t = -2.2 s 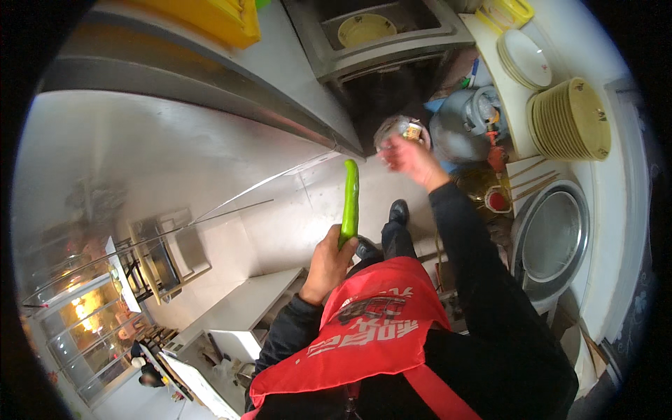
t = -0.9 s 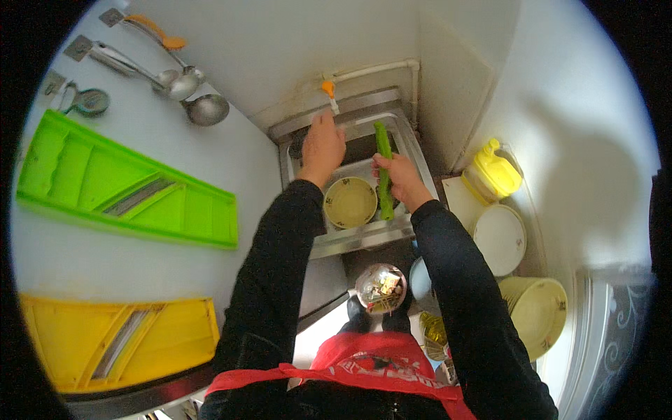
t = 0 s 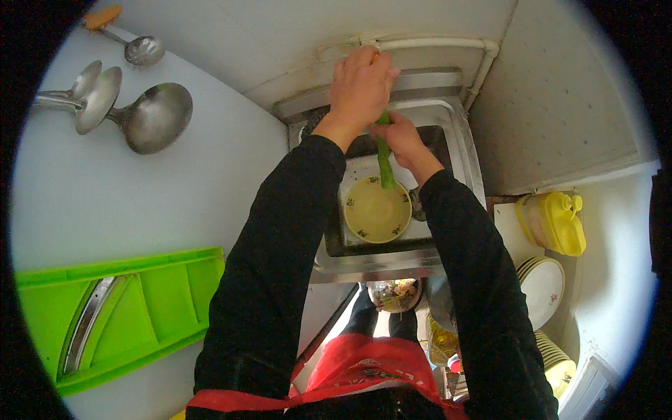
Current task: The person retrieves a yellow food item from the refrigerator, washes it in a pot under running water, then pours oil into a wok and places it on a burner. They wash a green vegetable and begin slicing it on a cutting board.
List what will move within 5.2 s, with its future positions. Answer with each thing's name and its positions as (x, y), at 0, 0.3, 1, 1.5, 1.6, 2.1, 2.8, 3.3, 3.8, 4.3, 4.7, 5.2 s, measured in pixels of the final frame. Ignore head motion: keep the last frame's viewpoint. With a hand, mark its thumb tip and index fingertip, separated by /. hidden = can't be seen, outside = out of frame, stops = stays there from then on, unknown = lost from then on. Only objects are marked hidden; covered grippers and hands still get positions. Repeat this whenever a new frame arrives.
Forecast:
long green pepper: (383, 150) (376, 145) (407, 145) (397, 150) (396, 151) (443, 119) (463, 166) (420, 240) (484, 171) (418, 260) (436, 289) (380, 397)
left hand: (393, 74)/(384, 62) (368, 168)/(380, 180) (397, 111)/(401, 115) (380, 62)/(370, 54) (391, 63)/(383, 53) (371, 160)/(393, 164) (375, 200)/(391, 204) (376, 194)/(396, 193) (372, 197)/(395, 206) (377, 192)/(400, 194) (434, 302)/(445, 278) (371, 417)/(375, 410)
right hand: (371, 123)/(371, 120) (366, 120)/(368, 113) (415, 164)/(416, 169) (388, 150)/(387, 135) (390, 151)/(390, 138) (419, 183)/(432, 168) (451, 207)/(463, 202) (418, 253)/(427, 245) (452, 225)/(466, 216) (427, 254)/(434, 255) (409, 307)/(406, 291) (359, 379)/(353, 363)

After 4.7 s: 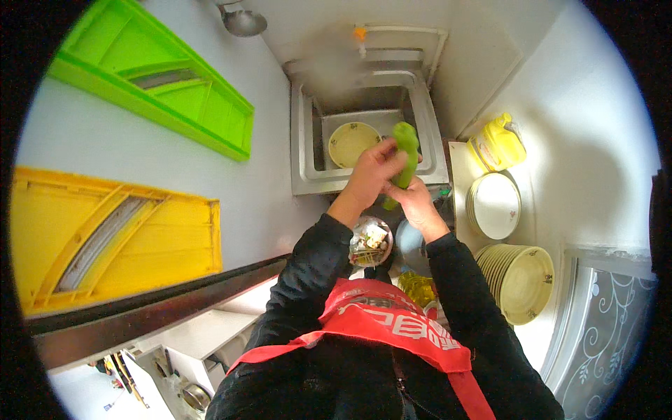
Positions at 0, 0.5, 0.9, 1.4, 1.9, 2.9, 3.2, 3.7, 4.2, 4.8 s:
long green pepper: (404, 163) (368, 248) (430, 133) (399, 131) (424, 244) outside outside outside outside outside
left hand: (403, 155)/(410, 152) (362, 266)/(367, 237) (290, 312)/(289, 295) (272, 324)/(268, 315) (243, 355)/(243, 345) outside outside outside outside outside
right hand: (385, 186)/(382, 176) (346, 246)/(341, 227) (413, 151)/(416, 167) (398, 155)/(402, 163) (440, 255)/(451, 254) (214, 410)/(213, 410) outside outside outside outside

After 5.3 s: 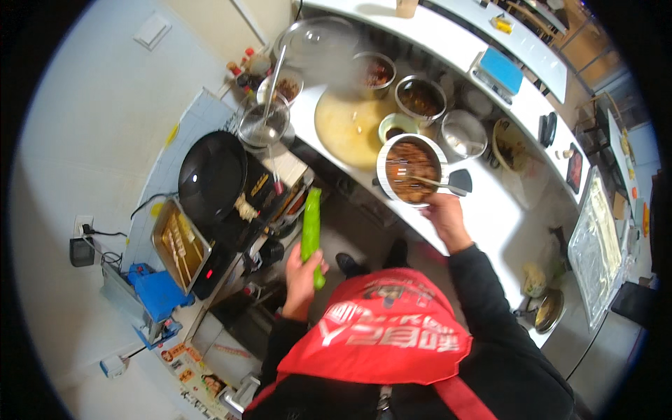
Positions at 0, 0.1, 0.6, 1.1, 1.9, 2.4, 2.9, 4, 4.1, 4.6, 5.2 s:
long green pepper: (311, 236) (315, 224) (321, 193) (322, 189) (317, 197) (312, 196) (336, 177) (379, 150) (373, 151) (374, 152) (356, 159)
steel bowl of diced meat with spoon: (410, 169) (447, 197) (503, 233) (507, 229) stops
small green bowl of dark sauce: (398, 129) (398, 129) (398, 129) (398, 129) (335, 103) (330, 97) stops
black spatula: (450, 185) (450, 185) (450, 185) (450, 185) (450, 185) (450, 185) (463, 195) (475, 191) stops
cleaver with black handle: (405, 166) (405, 166) (405, 166) (405, 166) (405, 166) (405, 166) (405, 166) (398, 156) (391, 157) (386, 156) (385, 168)
left hand: (320, 252)/(316, 245) (324, 239)/(321, 232) (329, 207)/(326, 202) (332, 203)/(327, 196) (324, 211)/(320, 204) (319, 213)/(316, 206) (344, 193)/(338, 187) (366, 169)/(359, 154) (362, 171)/(356, 157) (360, 172)/(357, 159) (352, 171)/(348, 160)
right hand: (427, 197)/(424, 198) (462, 225)/(463, 228) (496, 255)/(494, 256) (420, 162)/(415, 163) (351, 119)/(346, 117) (359, 148)/(363, 152) (436, 238)/(437, 237) (419, 189)/(423, 192) (414, 192)/(416, 191) (410, 189)/(412, 188) (405, 199)/(408, 196)

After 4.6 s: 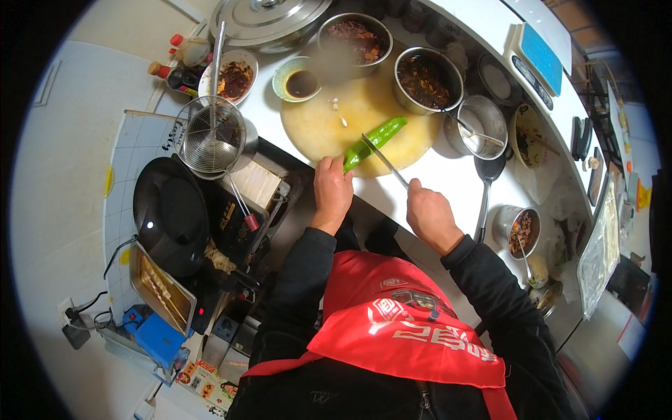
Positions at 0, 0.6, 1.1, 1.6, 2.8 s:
long green pepper: (365, 147) (343, 158) (338, 157) (329, 154) (384, 151)
cut green pepper half: hidden (380, 127) (380, 127) (380, 127) (397, 138)
cleaver with black handle: (385, 162) (379, 169) (427, 201) (424, 186) (426, 166)
left hand: (350, 174)/(344, 159) (339, 174)/(333, 160) (347, 164)/(341, 145) (338, 157)/(333, 160) (393, 160)/(374, 154)
right hand: (416, 200)/(419, 197) (408, 204)/(410, 199) (436, 231)/(442, 233) (439, 215)/(444, 220) (422, 193)/(421, 183)

